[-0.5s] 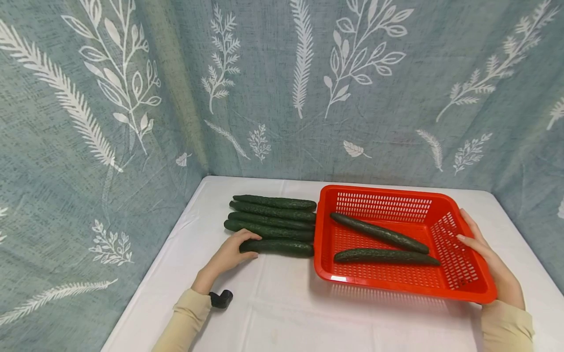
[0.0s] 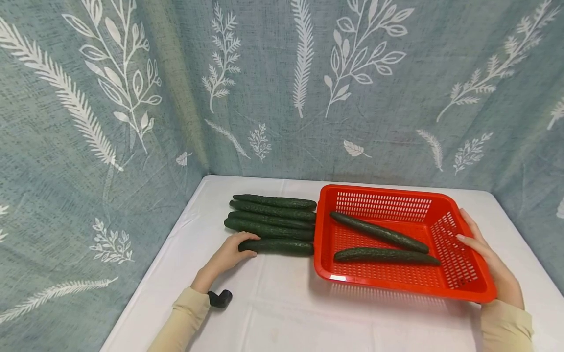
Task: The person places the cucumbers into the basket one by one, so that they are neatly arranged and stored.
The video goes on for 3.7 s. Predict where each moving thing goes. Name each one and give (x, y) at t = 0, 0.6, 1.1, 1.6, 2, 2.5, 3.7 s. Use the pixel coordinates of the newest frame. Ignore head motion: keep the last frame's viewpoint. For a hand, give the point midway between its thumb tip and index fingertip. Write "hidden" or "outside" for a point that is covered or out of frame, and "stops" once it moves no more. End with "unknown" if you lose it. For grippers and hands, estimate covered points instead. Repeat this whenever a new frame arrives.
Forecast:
dark green cucumber: (270, 245) (272, 244) (271, 236) (271, 225) (276, 216) (297, 213) (342, 214)
left hand: (249, 244) (246, 242) (243, 235) (242, 224) (246, 217) (266, 214) (305, 213)

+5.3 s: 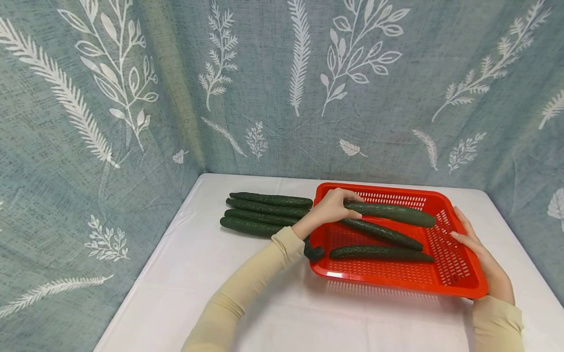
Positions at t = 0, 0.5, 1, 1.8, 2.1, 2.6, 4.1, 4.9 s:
dark green cucumber: (389, 211) (392, 215) (393, 218) (380, 221) (377, 217) (373, 215) stops
left hand: (350, 208) (354, 211) (356, 215) (348, 216) (349, 212) (349, 205) (334, 198) (300, 201)

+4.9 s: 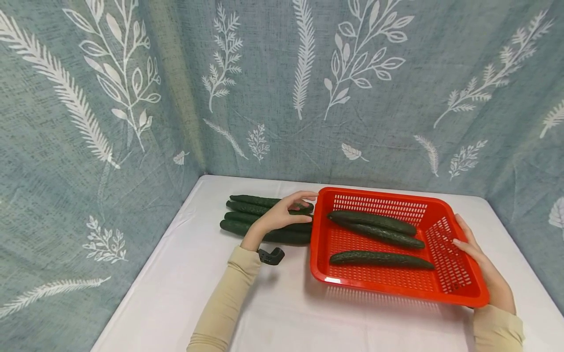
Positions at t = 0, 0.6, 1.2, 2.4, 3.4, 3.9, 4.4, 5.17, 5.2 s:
long tapered dark green cucumber: (267, 235) (267, 235) (267, 235) (268, 235) (270, 233) (267, 226) (265, 222) (276, 213) (277, 212)
left hand: (302, 205) (279, 213) (257, 225) (236, 240) (235, 237) (232, 230) (228, 226) (239, 217) (240, 216)

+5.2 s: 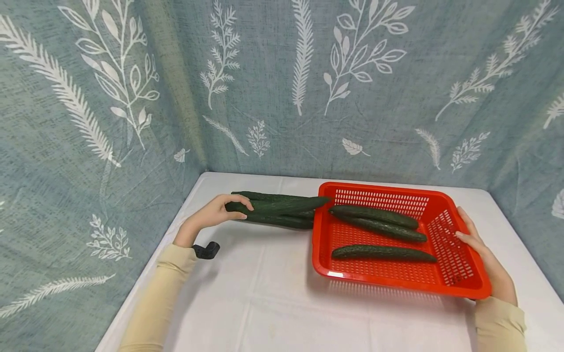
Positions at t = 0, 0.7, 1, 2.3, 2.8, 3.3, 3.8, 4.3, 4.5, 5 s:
long tapered dark green cucumber: (277, 207) (315, 204) (328, 205) (385, 212) (392, 212) (403, 216) (400, 217) (393, 222) (393, 222) (387, 240)
left hand: (240, 213) (273, 208) (285, 208) (336, 213) (343, 211) (355, 215) (356, 215) (350, 218) (350, 219) (351, 214)

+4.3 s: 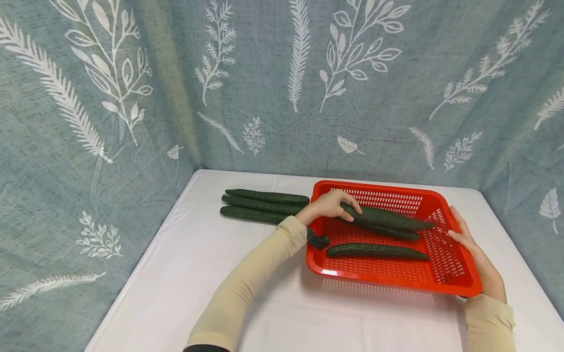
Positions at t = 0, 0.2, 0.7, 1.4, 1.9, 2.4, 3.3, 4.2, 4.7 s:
long tapered dark green cucumber: (386, 219) (386, 220) (380, 237) stops
left hand: (345, 215) (344, 216) (346, 211) (350, 208) (344, 200) (324, 194) (288, 198) (257, 212) (243, 213)

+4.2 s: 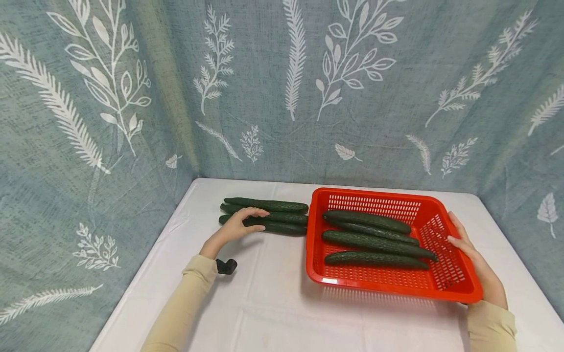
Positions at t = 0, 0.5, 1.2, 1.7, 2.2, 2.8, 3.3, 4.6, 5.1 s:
slender dark green cucumber: (264, 225) (264, 225) (263, 225) (264, 227) (267, 228) (268, 227) (267, 222) (259, 199) (271, 193)
left hand: (256, 219) (242, 220) (235, 223) (236, 226) (240, 227) (242, 226) (239, 222) (226, 204) (237, 199)

